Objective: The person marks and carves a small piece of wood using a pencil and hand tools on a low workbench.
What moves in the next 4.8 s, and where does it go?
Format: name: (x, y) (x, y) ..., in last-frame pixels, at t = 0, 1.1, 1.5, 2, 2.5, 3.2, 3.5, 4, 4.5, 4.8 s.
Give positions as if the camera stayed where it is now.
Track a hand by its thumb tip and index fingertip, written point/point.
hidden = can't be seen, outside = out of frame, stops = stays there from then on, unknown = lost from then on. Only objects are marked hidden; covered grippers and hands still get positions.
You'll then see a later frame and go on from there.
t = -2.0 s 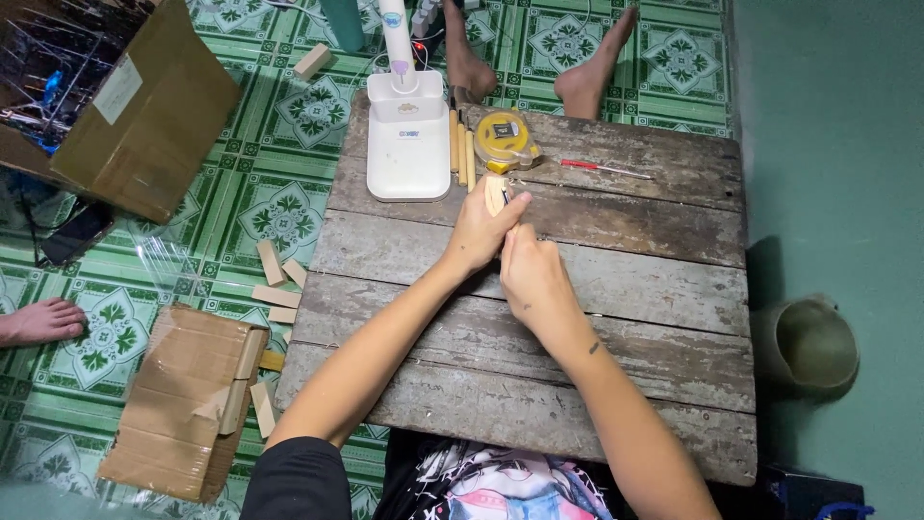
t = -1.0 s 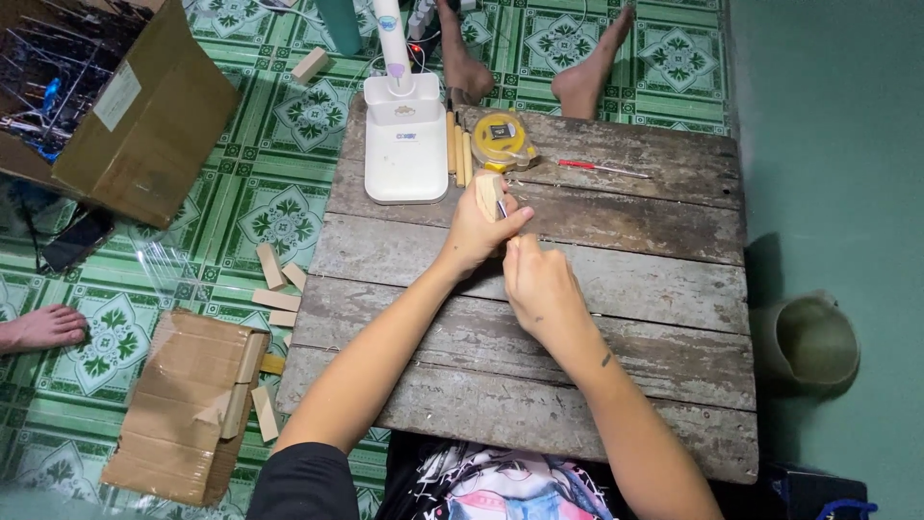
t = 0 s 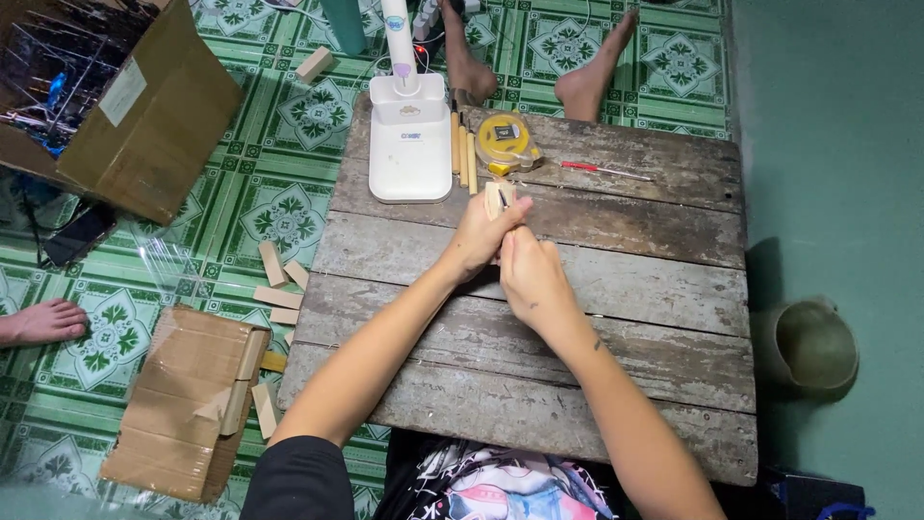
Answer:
small pale wood block: (498, 202) (512, 230) (498, 215) (495, 201) (499, 202) (497, 199) (498, 200) (500, 207) stops
wooden-handled carving knife: (510, 217) (535, 208) (518, 221) (512, 230) (514, 231) (514, 224) stops
left hand: (534, 202)/(517, 211) (501, 175)/(531, 216) (466, 165)/(514, 191) (529, 214)/(512, 173) (525, 207)/(521, 190) (525, 195)/(522, 187) (525, 198)/(523, 189) (529, 213)/(522, 187) (531, 210)/(528, 198) (521, 204)/(527, 197)
right hand: (508, 233)/(508, 258) (536, 222)/(524, 253) (519, 235)/(521, 258) (511, 244)/(518, 264) (513, 237)/(513, 266) (515, 230)/(515, 261) (512, 234)/(514, 261) (518, 239)/(516, 262) (521, 231)/(517, 261) (519, 229)/(518, 259)

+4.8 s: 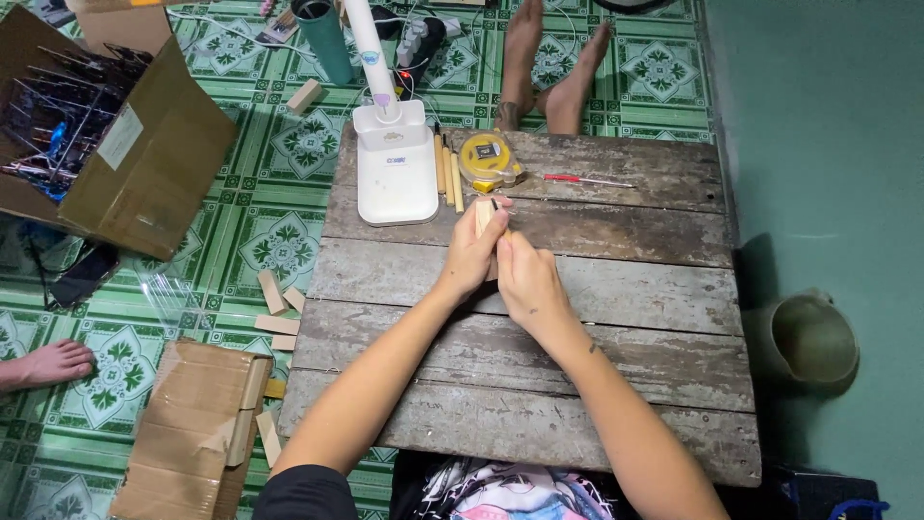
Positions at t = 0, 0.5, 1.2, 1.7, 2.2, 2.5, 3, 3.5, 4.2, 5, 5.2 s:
left hand: (504, 214)/(512, 206) (467, 192)/(504, 190) (513, 229)/(507, 192) (507, 217)/(507, 192) (505, 211)/(495, 179) (509, 217)/(507, 194) (455, 179)/(484, 184) (467, 183)/(494, 184) (512, 215)/(509, 182) (514, 221)/(513, 192) (515, 223)/(515, 193)
right hand: (504, 237)/(506, 267) (500, 247)/(508, 274) (502, 251)/(506, 280) (497, 242)/(502, 269) (495, 246)/(504, 273) (496, 245)/(502, 271) (502, 239)/(509, 259) (498, 244)/(506, 263) (514, 244)/(524, 265) (517, 247)/(528, 269) (517, 247)/(525, 272)

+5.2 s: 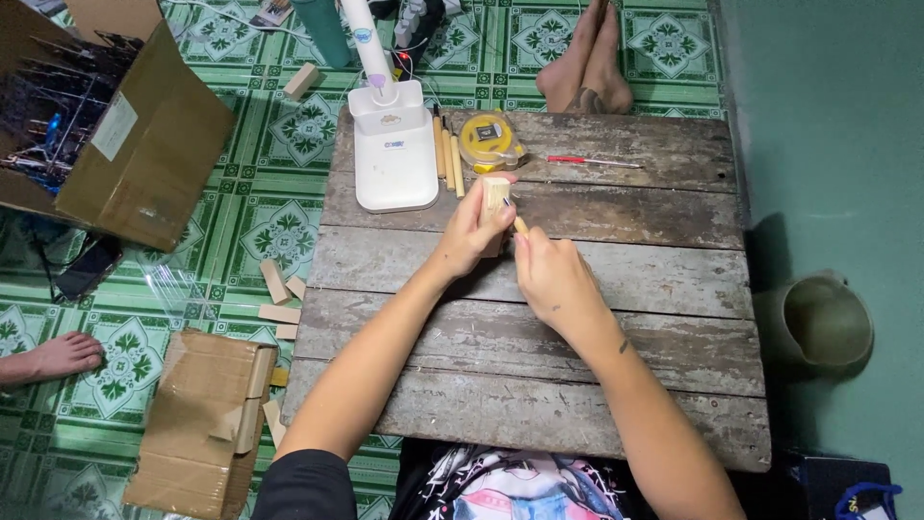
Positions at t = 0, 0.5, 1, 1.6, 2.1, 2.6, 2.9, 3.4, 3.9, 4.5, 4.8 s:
wooden-handled carving knife: (520, 225) (517, 226) (511, 218) (510, 203) (511, 199) (515, 208) (512, 189) (507, 215) stops
left hand: (518, 212)/(518, 181) (516, 208)/(515, 183) (508, 198)/(507, 188) (524, 207)/(504, 176) (524, 201)/(505, 194) (520, 194)/(504, 191) (518, 189)/(506, 193) (521, 206)/(503, 175) (518, 199)/(501, 203) (518, 197)/(497, 176) (517, 198)/(501, 190)
right hand: (520, 236)/(529, 262) (516, 236)/(518, 259) (509, 227)/(515, 249) (511, 229)/(518, 245) (515, 229)/(515, 247) (511, 223)/(513, 243) (513, 216)/(519, 236) (512, 232)/(516, 256) stops

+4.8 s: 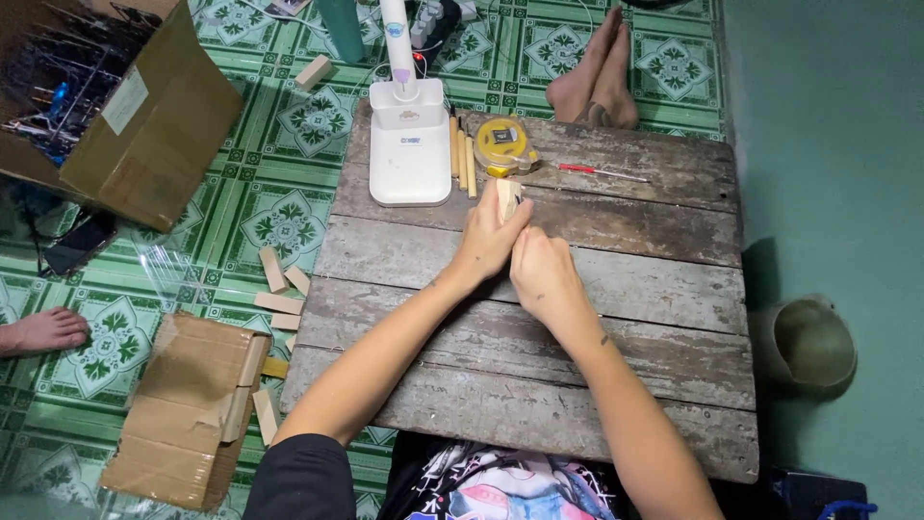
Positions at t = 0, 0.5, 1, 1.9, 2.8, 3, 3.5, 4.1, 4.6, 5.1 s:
small pale wood block: (508, 199) (509, 198) (510, 201) (505, 199) (508, 198) (507, 198) (512, 201) (510, 197) (498, 217) (489, 216)
wooden-handled carving knife: (521, 215) (526, 202) (520, 216) (518, 221) (523, 205) (520, 219) (523, 223) (526, 209) (533, 216) (553, 210)
left hand: (536, 203)/(519, 195) (532, 191)/(521, 206) (533, 203)/(520, 195) (528, 205)/(517, 184) (530, 189)/(522, 204) (529, 198)/(520, 185) (532, 201)/(522, 202) (526, 189)/(523, 213) (489, 178)/(516, 186) (488, 183)/(509, 177)
right hand: (522, 231)/(524, 259) (524, 216)/(524, 241) (522, 234)/(525, 263) (520, 232)/(521, 260) (522, 217)/(522, 243) (520, 226)/(522, 256) (521, 228)/(519, 261) (522, 214)/(522, 242) (529, 233)/(536, 254) (546, 219)/(540, 232)

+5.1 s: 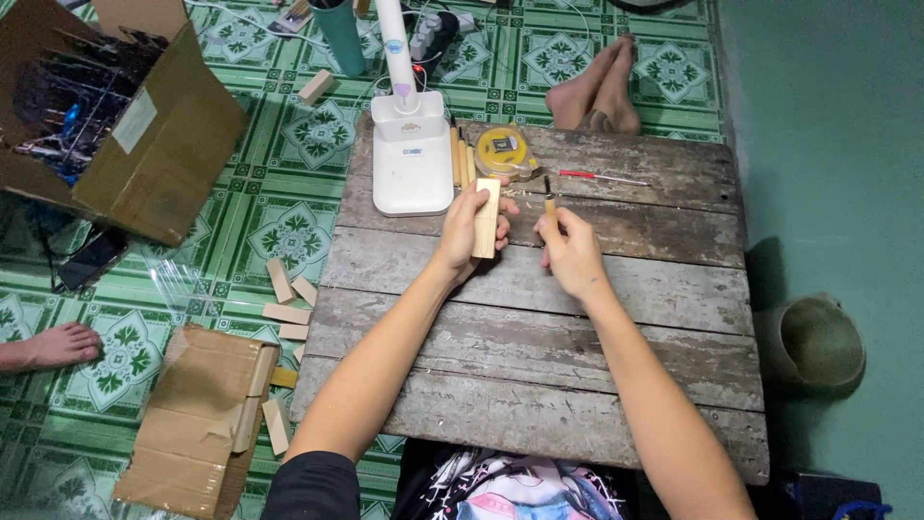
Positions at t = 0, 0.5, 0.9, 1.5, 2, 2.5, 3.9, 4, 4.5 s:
small pale wood block: (487, 218) (469, 188) (488, 183) (502, 202) (505, 204) stops
wooden-handled carving knife: (550, 209) (550, 209) (551, 214) (553, 201) (547, 204) (539, 206) stops
left hand: (484, 186)/(505, 179) (454, 172)/(453, 147) (468, 188)/(453, 160) (484, 197)/(476, 173) (492, 198)/(481, 177) (497, 199)/(481, 179) stops
right hand: (543, 218)/(538, 232) (551, 209)/(540, 227) (546, 223)/(539, 227) (558, 208)/(551, 196) (555, 215)/(545, 203) (548, 213)/(535, 202) (543, 205)/(530, 194) (544, 205)/(531, 194) (551, 204)/(538, 194)

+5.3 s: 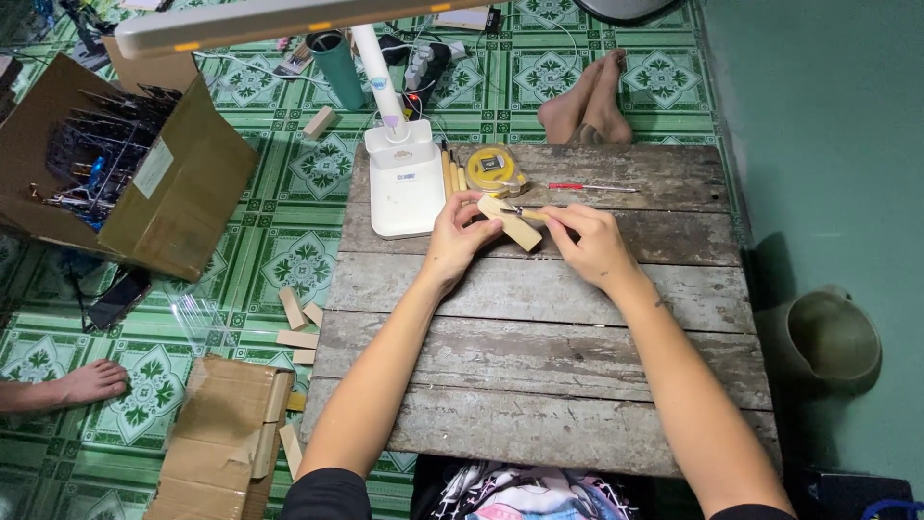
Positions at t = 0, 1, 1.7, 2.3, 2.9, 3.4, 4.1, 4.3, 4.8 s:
small pale wood block: (510, 222) (506, 249) (514, 282) (516, 278) (515, 285) (518, 285) (528, 289) stops
red and clear pen: (591, 186) (579, 186) (584, 199) (539, 212) (583, 229) (593, 283) (587, 286) (583, 287) (580, 289)
left hand: (499, 222)/(482, 195) (502, 238)/(503, 207) (515, 268)/(515, 250) (522, 313)/(512, 250) (516, 321)/(514, 258) (523, 318)/(519, 252) (517, 310)/(523, 266) stops
right hand: (549, 218)/(535, 210) (583, 198)/(577, 183) (588, 208)/(582, 197) (535, 221)/(533, 210) (557, 238)/(576, 245) (554, 294)/(555, 291) (550, 293)/(557, 293) (547, 294)/(553, 294) (546, 296)/(549, 296)

